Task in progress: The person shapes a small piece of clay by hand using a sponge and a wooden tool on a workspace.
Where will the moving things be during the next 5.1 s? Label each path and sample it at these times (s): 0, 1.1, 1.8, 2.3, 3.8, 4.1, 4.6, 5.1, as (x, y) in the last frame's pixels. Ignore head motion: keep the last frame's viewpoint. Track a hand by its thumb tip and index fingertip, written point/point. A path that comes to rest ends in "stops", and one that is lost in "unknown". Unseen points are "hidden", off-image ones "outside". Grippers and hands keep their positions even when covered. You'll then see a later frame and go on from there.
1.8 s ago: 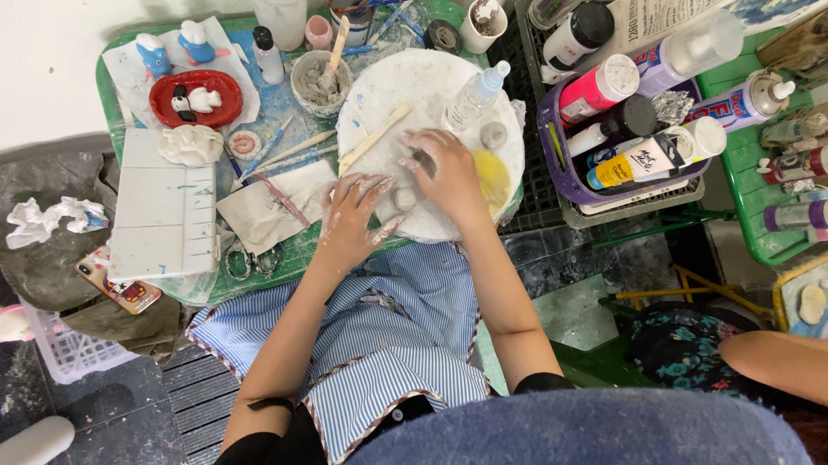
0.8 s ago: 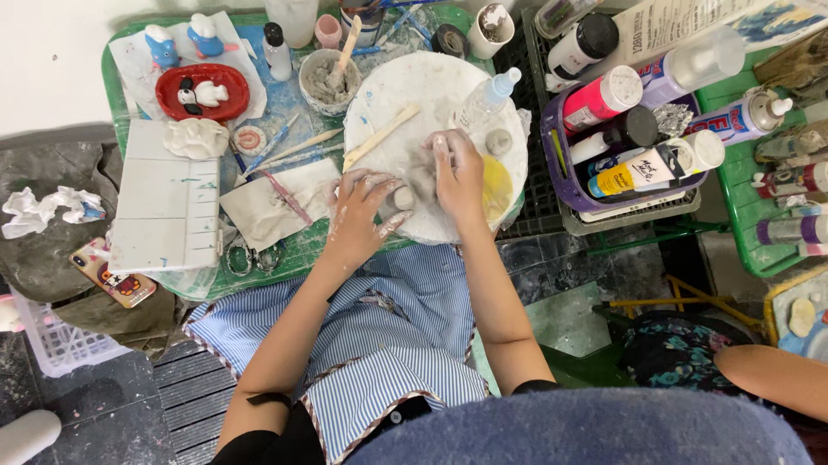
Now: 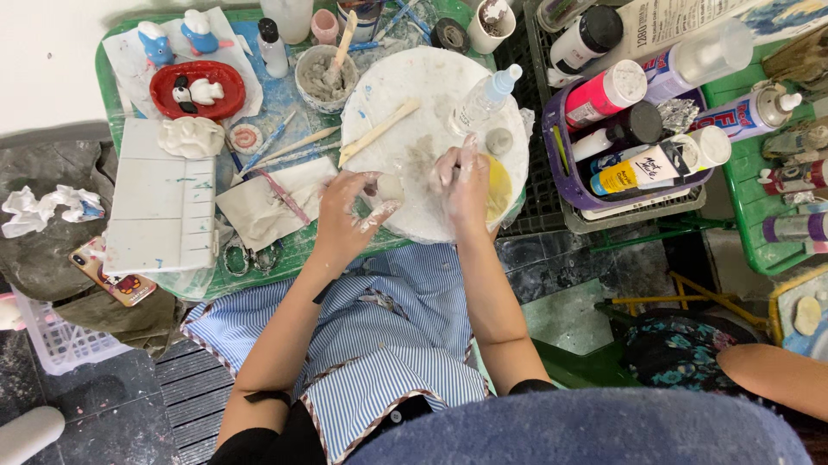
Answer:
round yellow sponge: (495, 185) (491, 165) (389, 219) (387, 220) (429, 231) (420, 231) (418, 235) (423, 230)
left hand: (397, 206)/(379, 175) (388, 212)/(391, 178) (379, 210)/(381, 184) (381, 219)/(377, 191) (391, 219)/(375, 193) stops
right hand: (473, 142)/(451, 177) (494, 171)/(515, 144) (412, 231)/(398, 222) (406, 232)/(393, 226) (423, 225)/(434, 210) (412, 227)/(420, 212) (413, 232)/(418, 217) (421, 217)/(426, 205)

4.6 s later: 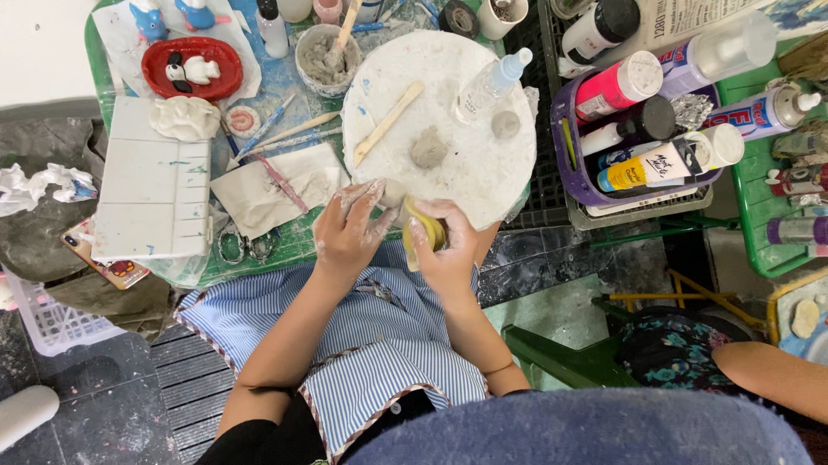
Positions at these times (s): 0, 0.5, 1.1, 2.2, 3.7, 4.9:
smooth rounded clay piece: (391, 194) (394, 195) (392, 196) (402, 207) (398, 213) (404, 214)
round yellow sponge: (420, 229) (425, 224) (424, 233) (431, 221) (441, 224) (422, 207)
left hand: (392, 208)/(377, 182) (394, 211)/(381, 184) (398, 212)/(378, 182) (409, 229)/(401, 188) (400, 235)/(391, 192) (408, 234)/(401, 193)
right hand: (415, 225)/(421, 210) (423, 210)/(429, 198) (428, 213)/(434, 203) (445, 223)/(438, 228) (444, 218)/(447, 215) (434, 219)/(435, 216)

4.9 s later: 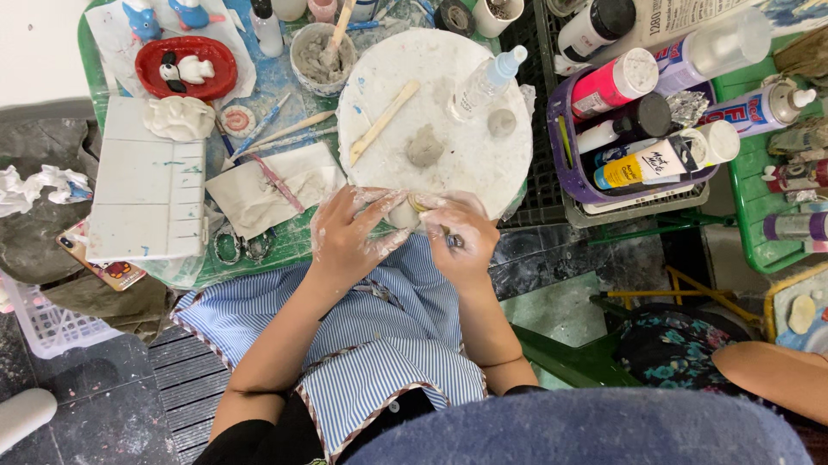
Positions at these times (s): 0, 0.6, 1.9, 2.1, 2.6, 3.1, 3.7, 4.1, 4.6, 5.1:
round yellow sponge: (420, 207) (469, 194) (474, 170) stops
left hand: (406, 234)/(399, 193) (400, 226)/(386, 189) (412, 227)/(396, 200) (415, 231)/(396, 205) (417, 232)/(396, 204) (409, 237)/(390, 203) (411, 239)/(396, 199) (414, 245)/(406, 202) (411, 246)/(392, 206) (404, 243)/(378, 200)
right hand: (432, 219)/(433, 216) (456, 188)/(460, 177) (406, 223)/(404, 198) (406, 223)/(404, 202) (415, 222)/(393, 203) (441, 228)/(414, 190) (413, 235)/(421, 207) (430, 229)/(433, 204) (432, 245)/(432, 219) (432, 251)/(422, 218)

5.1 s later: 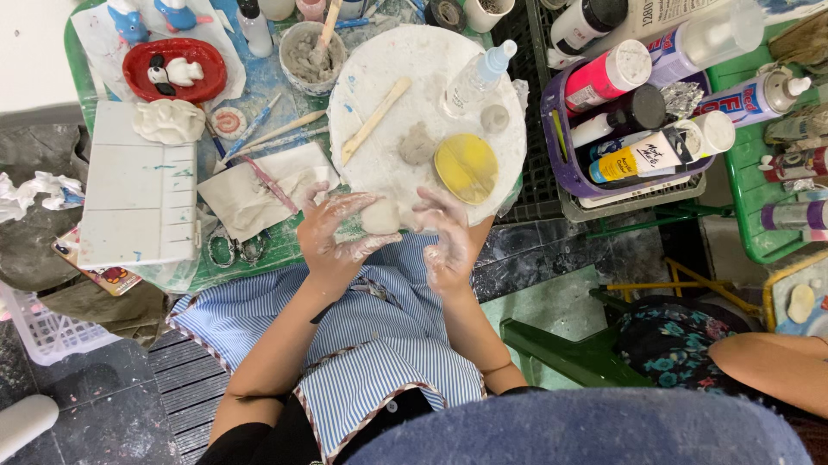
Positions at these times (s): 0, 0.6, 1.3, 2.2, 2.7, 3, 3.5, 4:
smooth rounded clay piece: (380, 217) (377, 218) (384, 227) (380, 221) (379, 220) (379, 217) (378, 216) (379, 192)
round yellow sponge: (466, 168) (456, 166) (415, 213) (419, 237) (420, 233) (410, 237) (414, 240) (458, 168)
left hand: (397, 242)/(370, 200) (399, 239)/(368, 200) (401, 253)/(384, 202) (400, 248)/(380, 199) (399, 248)/(378, 199) (398, 243)/(380, 194) (397, 242)/(378, 195) (383, 219)/(383, 165)
right hand: (426, 250)/(415, 216) (437, 189)/(479, 135) (414, 217)/(421, 207) (423, 234)/(428, 231) (428, 232)/(430, 227) (428, 238)/(424, 243) (421, 235)/(428, 234) (454, 175)/(456, 150)

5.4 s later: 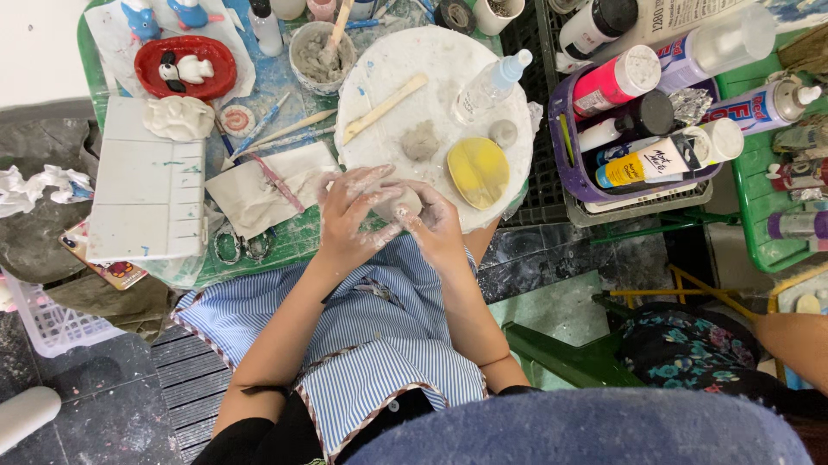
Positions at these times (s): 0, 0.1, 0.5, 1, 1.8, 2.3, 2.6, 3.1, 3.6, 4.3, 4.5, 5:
smooth rounded clay piece: (405, 204) (406, 205) (404, 208) (403, 216) (403, 227) (410, 215) (400, 214) (400, 208) (399, 208) (399, 225) (398, 228) (401, 220)
left hand: (404, 223)/(396, 191) (402, 224)/(399, 194) (401, 227)/(397, 195) (397, 232)/(399, 201) (397, 247)/(391, 206) (392, 234)/(400, 216) (388, 225)/(393, 203) (401, 221)/(390, 185) (399, 225)/(391, 190) (399, 246)/(397, 207) (399, 248)/(398, 210) (395, 240)/(397, 201)
right hand: (400, 211)/(396, 187) (402, 211)/(397, 190) (443, 196)/(406, 178) (410, 219)/(401, 193) (406, 248)/(401, 211) (394, 237)/(409, 195) (387, 239)/(407, 189) (394, 229)/(403, 186) (396, 225)/(404, 186) (400, 241)/(411, 205) (400, 242)/(409, 212) (401, 238)/(408, 203)

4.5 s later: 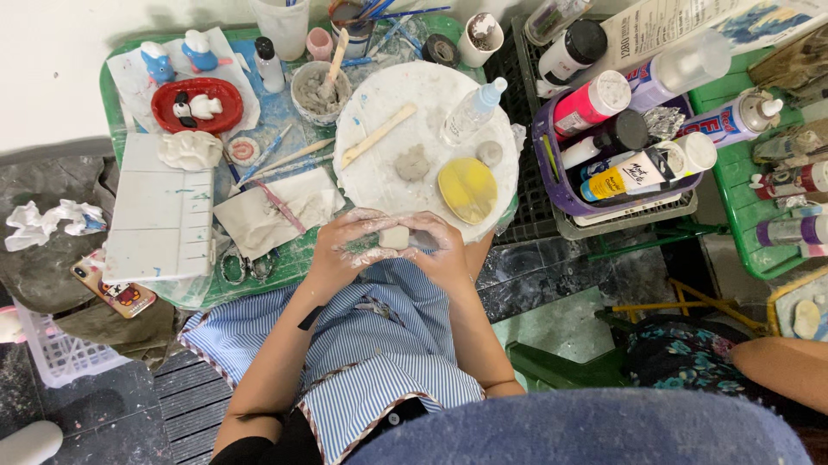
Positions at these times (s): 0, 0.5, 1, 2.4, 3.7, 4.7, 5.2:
smooth rounded clay piece: (395, 238) (397, 229) (396, 229) (405, 230) (411, 249) stops
left hand: (395, 257)/(393, 220) (391, 249)/(392, 211) (396, 247)/(392, 213) (406, 250)/(401, 214) (401, 272)/(421, 237) (407, 274)/(415, 243) (413, 283)/(418, 238)
right hand: (397, 252)/(405, 222) (398, 248)/(404, 213) (399, 248)/(404, 215) (411, 249)/(412, 212) (410, 265)/(391, 234) (432, 257)/(396, 246) (428, 259)/(392, 242)

